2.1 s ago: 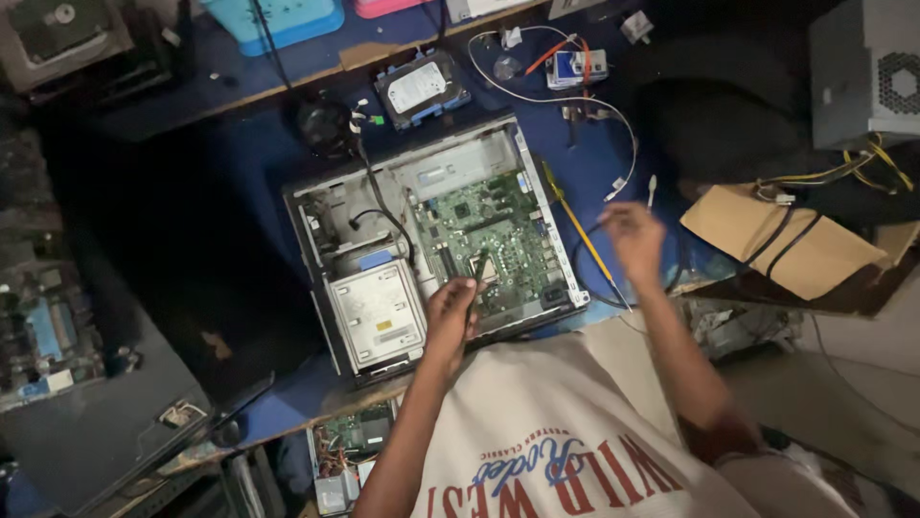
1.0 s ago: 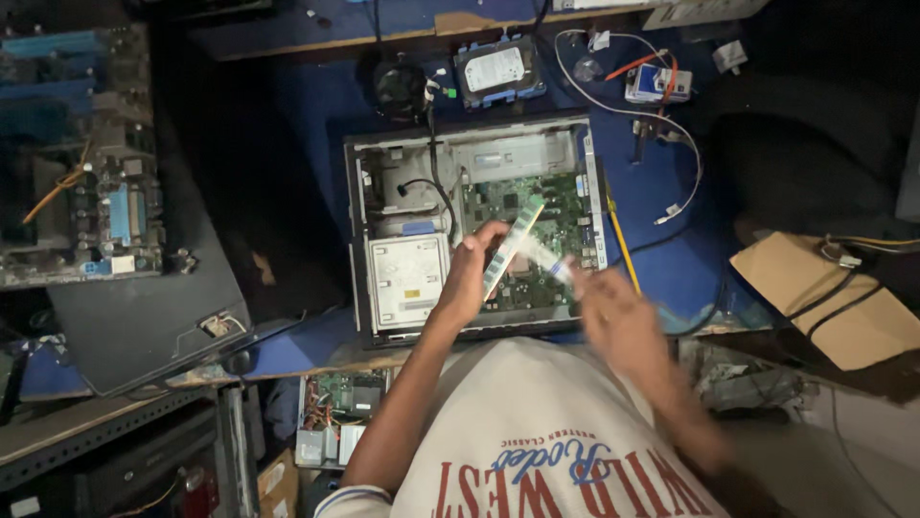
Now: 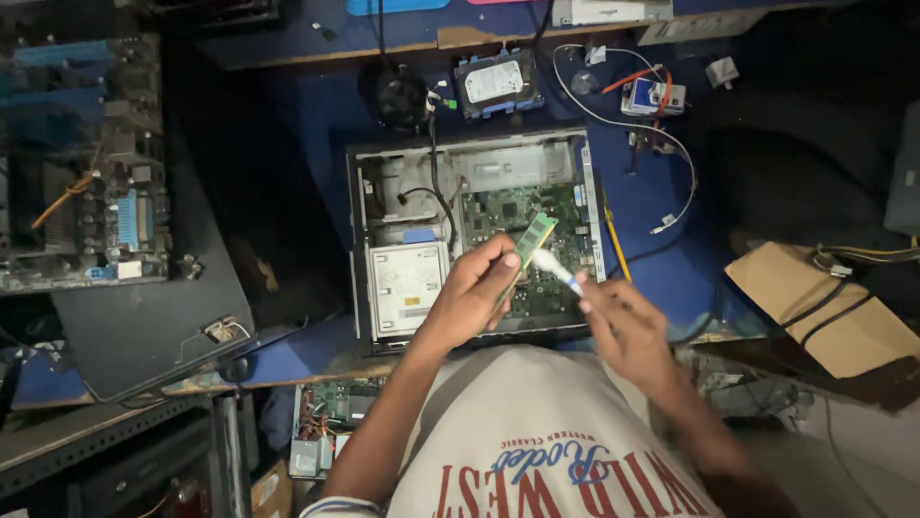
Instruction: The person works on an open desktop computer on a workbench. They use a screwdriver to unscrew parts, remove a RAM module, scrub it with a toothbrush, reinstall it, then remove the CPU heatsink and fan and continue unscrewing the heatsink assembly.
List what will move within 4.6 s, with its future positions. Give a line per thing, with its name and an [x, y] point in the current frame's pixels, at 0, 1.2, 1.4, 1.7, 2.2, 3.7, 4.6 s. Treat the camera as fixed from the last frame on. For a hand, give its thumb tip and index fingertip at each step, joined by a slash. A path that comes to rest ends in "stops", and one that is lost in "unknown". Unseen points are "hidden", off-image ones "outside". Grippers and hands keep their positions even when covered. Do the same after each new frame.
narrow green RAM module: [519, 266] [550, 285] [514, 253] [521, 258] [514, 255] [505, 242] [492, 238]
white and blue toothbrush: [578, 288] [551, 286] [605, 278] [588, 276] [579, 280] [555, 294] [540, 294]
left hand: [516, 258]/[514, 279] [540, 283]/[536, 304] [514, 252]/[514, 272] [518, 257]/[518, 275] [512, 253]/[512, 274] [510, 221]/[509, 242] [495, 219]/[492, 243]
right hand: [593, 300]/[581, 272] [582, 302]/[575, 298] [610, 294]/[610, 264] [596, 296]/[587, 275] [596, 296]/[586, 271] [579, 310]/[559, 295] [569, 307]/[549, 287]

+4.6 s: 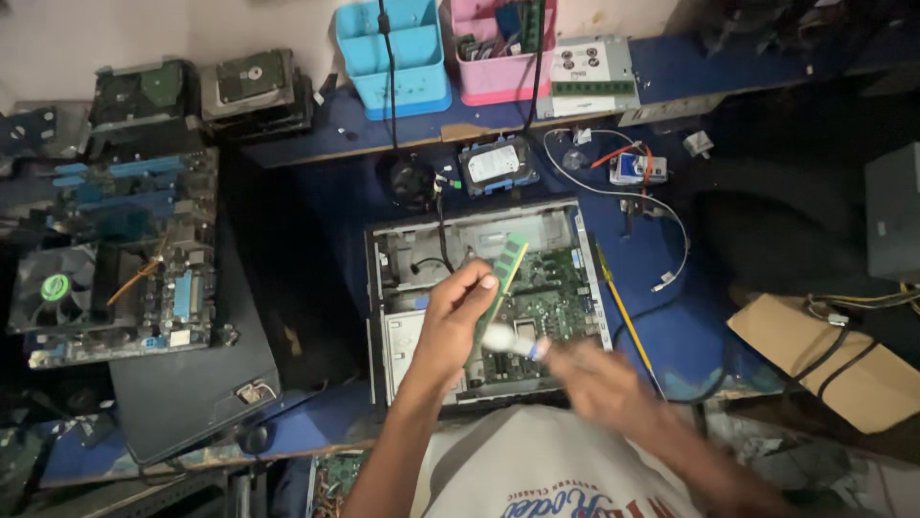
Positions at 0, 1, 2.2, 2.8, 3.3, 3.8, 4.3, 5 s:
narrow green RAM module: [493, 299] [493, 317] [504, 323] [508, 323] [502, 320] [504, 322] [470, 323] [455, 361]
white and blue toothbrush: [543, 351] [594, 319] [582, 323] [559, 361] [546, 363] [560, 339] [670, 268] [655, 340]
left hand: [495, 282]/[494, 305] [500, 304]/[496, 319] [508, 297]/[503, 333] [515, 296]/[504, 330] [505, 292]/[493, 327] [506, 299]/[511, 330] [468, 314]/[470, 329] [456, 359]/[433, 324]
right hand: [573, 363]/[551, 344] [590, 324]/[589, 294] [588, 337]/[572, 319] [569, 363]/[554, 343] [556, 367]/[543, 352] [569, 342]/[556, 326] [674, 294]/[679, 276] [521, 331]/[506, 307]

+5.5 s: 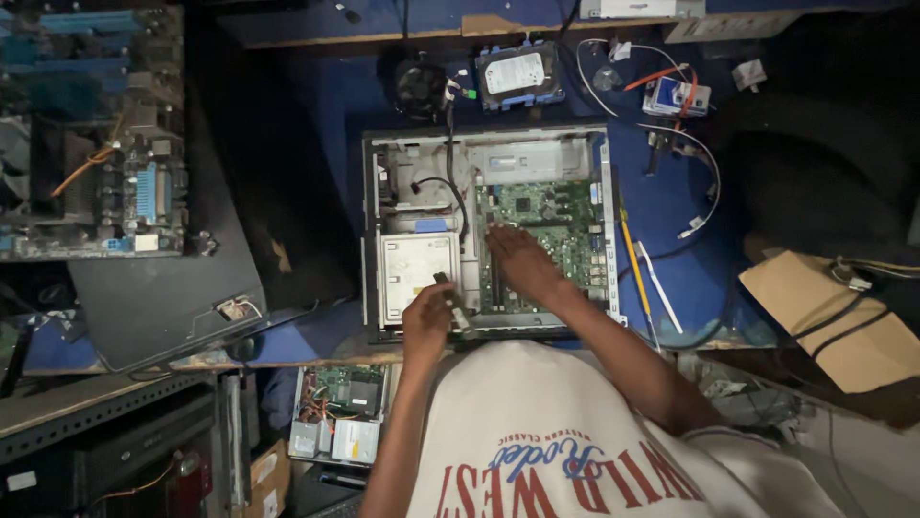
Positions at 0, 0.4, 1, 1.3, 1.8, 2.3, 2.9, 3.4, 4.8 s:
narrow green RAM module: [451, 302] [456, 274] [429, 278] [459, 266] [493, 262] stops
left hand: [445, 309]/[455, 289] [458, 286]/[452, 284] [444, 285]/[442, 292] [470, 275]/[472, 276] [496, 283]/[493, 280] [493, 280]/[485, 277] [495, 278]/[489, 273] [493, 281]/[492, 278] [498, 278]/[496, 285]
right hand: [504, 260]/[491, 234] [501, 311]/[498, 306] [495, 312]/[501, 304] [505, 306]/[509, 297] [564, 282]/[569, 273] [564, 283]/[567, 275] [563, 284]/[565, 276] [563, 284]/[563, 276] [544, 282]/[543, 270]

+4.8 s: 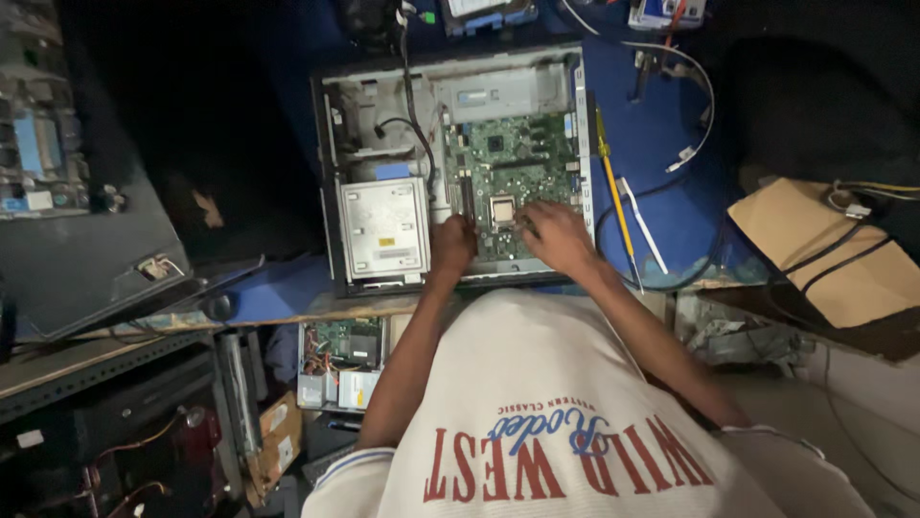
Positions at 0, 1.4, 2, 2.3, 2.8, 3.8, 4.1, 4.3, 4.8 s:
wide green RAM module: hidden outside outside outside outside [557, 222] [546, 244] [540, 248] [517, 216]
white and blue toothbrush: [644, 226] [644, 226] [644, 226] [637, 221] [670, 221] [661, 255] [629, 271] [622, 274] [542, 300]
left hand: [477, 226]/[475, 232] [482, 242]/[477, 241] outside outside outside [546, 200]/[546, 230] [536, 225]/[527, 249] [531, 228]/[522, 253] [505, 196]/[492, 225]
right hand: [521, 227]/[519, 215] [469, 186]/[481, 187] [649, 224]/[659, 221] [639, 221]/[648, 214] [665, 223]/[672, 222] [647, 272]/[656, 259] [647, 279]/[651, 264] [639, 279]/[647, 267] [575, 303]/[569, 292]

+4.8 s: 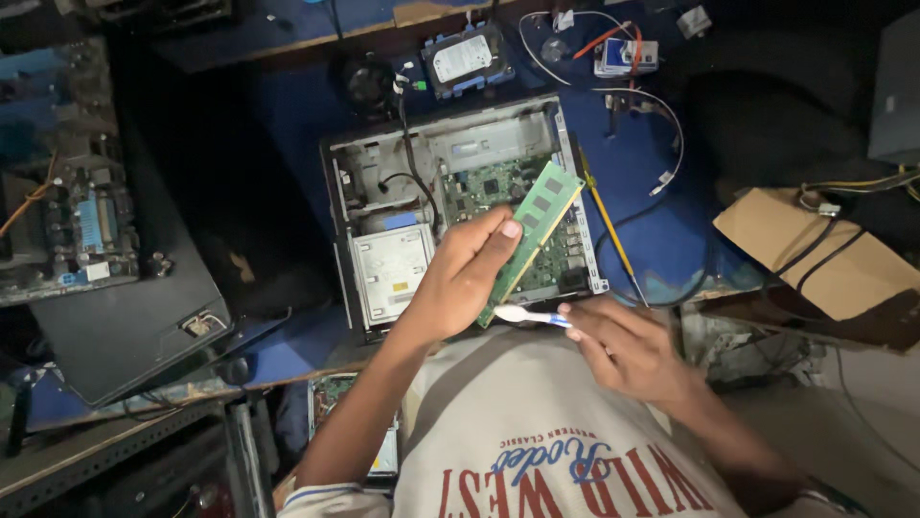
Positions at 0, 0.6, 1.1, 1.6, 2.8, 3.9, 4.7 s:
wide green RAM module: [528, 242] [514, 215] [505, 232] [489, 223] [501, 230] [508, 243] [410, 258]
white and blue toothbrush: [558, 319] [542, 305] [598, 230] [554, 261] [553, 277] [546, 286] [647, 212]
left hand: [515, 224]/[505, 253] [500, 200]/[493, 226] [498, 208]/[492, 237] [482, 200]/[482, 231] [490, 221]/[499, 188] [492, 229]/[504, 198] [404, 278]/[401, 251]
right hand: [589, 319]/[581, 310] [568, 299]/[563, 289] [601, 249]/[599, 235] [570, 268]/[566, 251] [576, 282]/[557, 258] [548, 295]/[534, 274] [636, 211]/[639, 196]

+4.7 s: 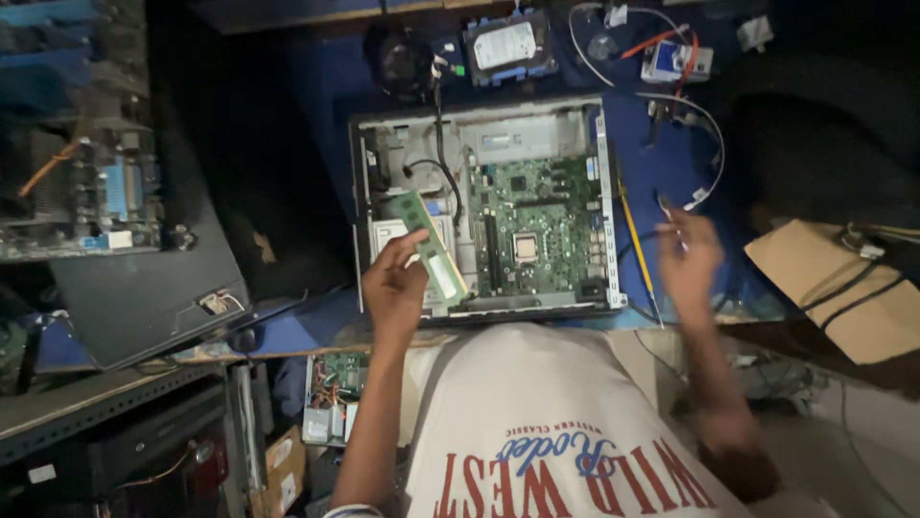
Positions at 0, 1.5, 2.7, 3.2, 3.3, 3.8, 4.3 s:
wide green RAM module: [430, 250] [489, 253] [490, 252] [491, 254] [490, 252] [494, 259] [492, 259]
left hand: [421, 270]/[421, 242] [481, 267]/[479, 252] [490, 258]/[489, 245] [491, 270]/[492, 262] [487, 278]/[491, 268] [493, 278]/[495, 278] [492, 274]/[494, 270]
right hand: [665, 227]/[671, 212] [522, 295]/[511, 281] [525, 297]/[513, 279] [483, 224]/[491, 224] [475, 216]/[494, 216] [480, 227]/[498, 229] [486, 224]/[500, 227]

